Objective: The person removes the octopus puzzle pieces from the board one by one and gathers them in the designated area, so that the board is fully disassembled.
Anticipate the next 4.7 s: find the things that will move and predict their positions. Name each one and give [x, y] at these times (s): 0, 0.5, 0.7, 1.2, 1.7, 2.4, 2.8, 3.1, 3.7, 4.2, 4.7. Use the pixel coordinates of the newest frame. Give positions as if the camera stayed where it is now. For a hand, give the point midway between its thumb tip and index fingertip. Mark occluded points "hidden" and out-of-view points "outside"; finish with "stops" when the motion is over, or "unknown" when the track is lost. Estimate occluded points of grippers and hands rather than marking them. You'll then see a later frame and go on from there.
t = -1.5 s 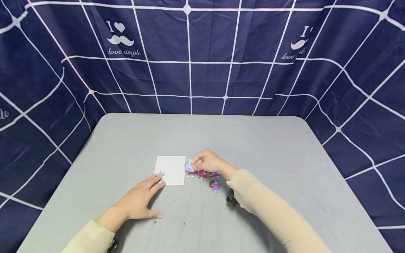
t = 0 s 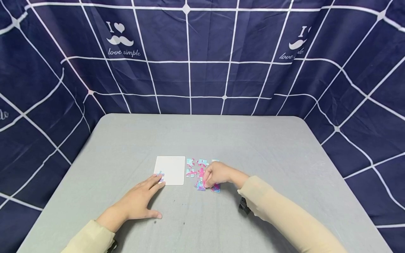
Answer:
right hand: [211, 186] [212, 185] [212, 184] [207, 180] [194, 175] [172, 174] [168, 173] stops

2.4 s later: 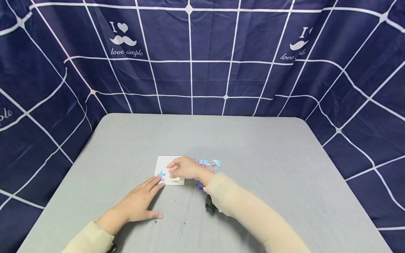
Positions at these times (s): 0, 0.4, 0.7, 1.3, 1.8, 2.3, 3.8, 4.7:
blue and purple puzzle corner piece: [161, 177] [161, 177] [161, 177] [161, 176] [160, 176] [160, 176] [172, 171] [188, 175]
right hand: [173, 174] [170, 173] [169, 173] [168, 174] [168, 173] [167, 173] [178, 170] [190, 174]

